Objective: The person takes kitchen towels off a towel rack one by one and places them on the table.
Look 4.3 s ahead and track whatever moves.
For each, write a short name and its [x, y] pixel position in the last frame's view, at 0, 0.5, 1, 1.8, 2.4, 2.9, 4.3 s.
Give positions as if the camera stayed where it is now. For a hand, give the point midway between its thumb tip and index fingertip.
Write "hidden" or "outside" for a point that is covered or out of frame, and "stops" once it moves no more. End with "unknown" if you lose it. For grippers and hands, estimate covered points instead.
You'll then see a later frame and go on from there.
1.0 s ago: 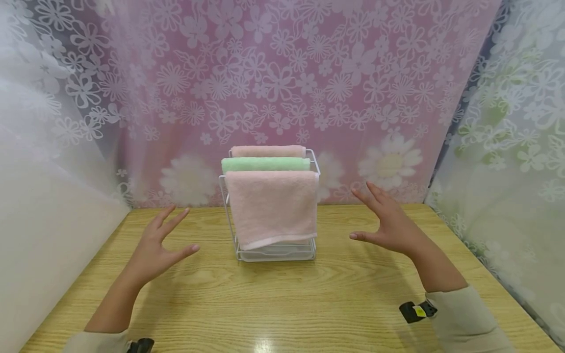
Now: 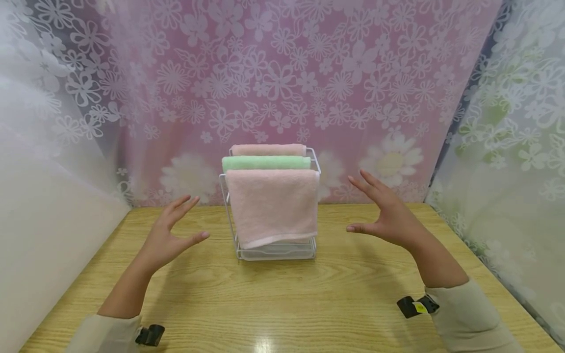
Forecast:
left hand: [210, 214] [211, 209] [216, 204] [228, 196] [231, 190] [233, 186] [233, 178]
right hand: [354, 204] [352, 199] [347, 191] [332, 183] [315, 176] [300, 175] [279, 179]

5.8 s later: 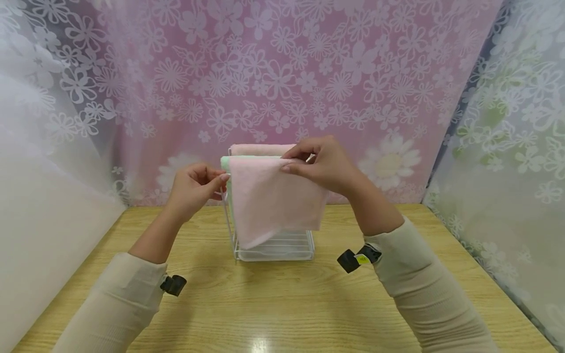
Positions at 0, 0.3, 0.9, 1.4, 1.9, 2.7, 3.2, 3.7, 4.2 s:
pink kitchen towel: [277, 197] [280, 204] [284, 209] [287, 213] [290, 215] [295, 217] [297, 219] stops
right hand: [289, 166] [293, 174] [299, 184] [304, 193] [310, 201] [316, 210] [319, 214] [320, 216] [324, 220]

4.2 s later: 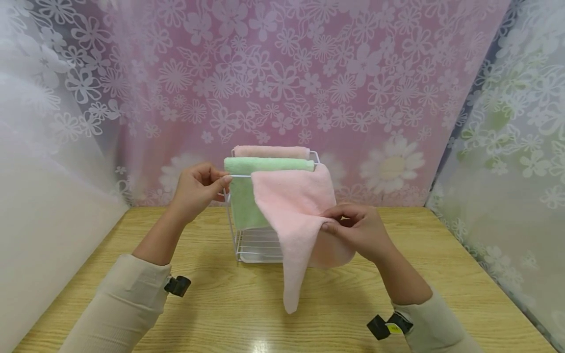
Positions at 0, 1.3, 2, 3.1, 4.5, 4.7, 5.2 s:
pink kitchen towel: [305, 223] [307, 227] [309, 227] [340, 265] [377, 257] [375, 255] [372, 252]
right hand: [328, 222] [333, 229] [340, 231] [359, 236] [392, 227] [389, 223] [382, 221]

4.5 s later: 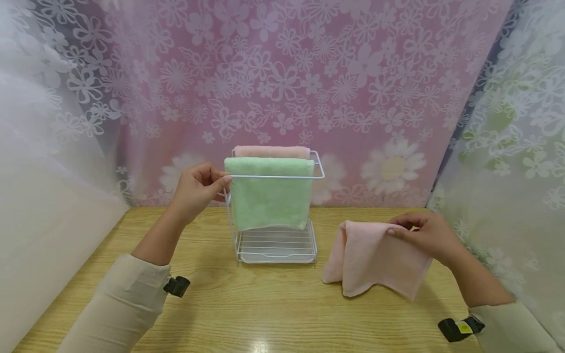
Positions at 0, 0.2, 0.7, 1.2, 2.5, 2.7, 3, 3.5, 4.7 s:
pink kitchen towel: [378, 258] [376, 255] [373, 253] [369, 250] [357, 238] stops
right hand: [393, 228] [390, 224] [383, 221] [374, 215] [363, 205] [360, 208] [357, 212] [362, 208] [358, 198]

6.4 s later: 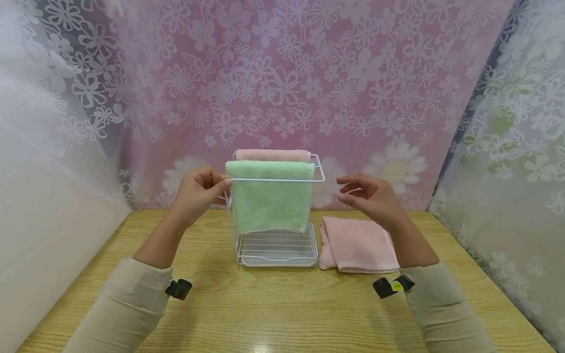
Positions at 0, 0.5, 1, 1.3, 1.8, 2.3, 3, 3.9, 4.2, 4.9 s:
right hand: [344, 189] [341, 181] [333, 171] [325, 169] [311, 165] [299, 165] [286, 165] [280, 168] [282, 167] [286, 158]

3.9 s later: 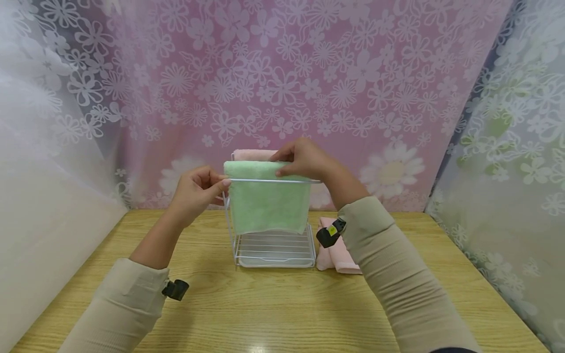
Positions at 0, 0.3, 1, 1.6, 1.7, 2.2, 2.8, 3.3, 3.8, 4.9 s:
light green kitchen towel: [269, 197] [270, 195] [272, 188] [273, 189] [273, 189] [273, 187] [273, 186] [272, 185] [272, 185] [278, 178]
right hand: [278, 169] [280, 167] [284, 159] [287, 160] [287, 160] [290, 164] [292, 165] [294, 167] [298, 174] [312, 192]

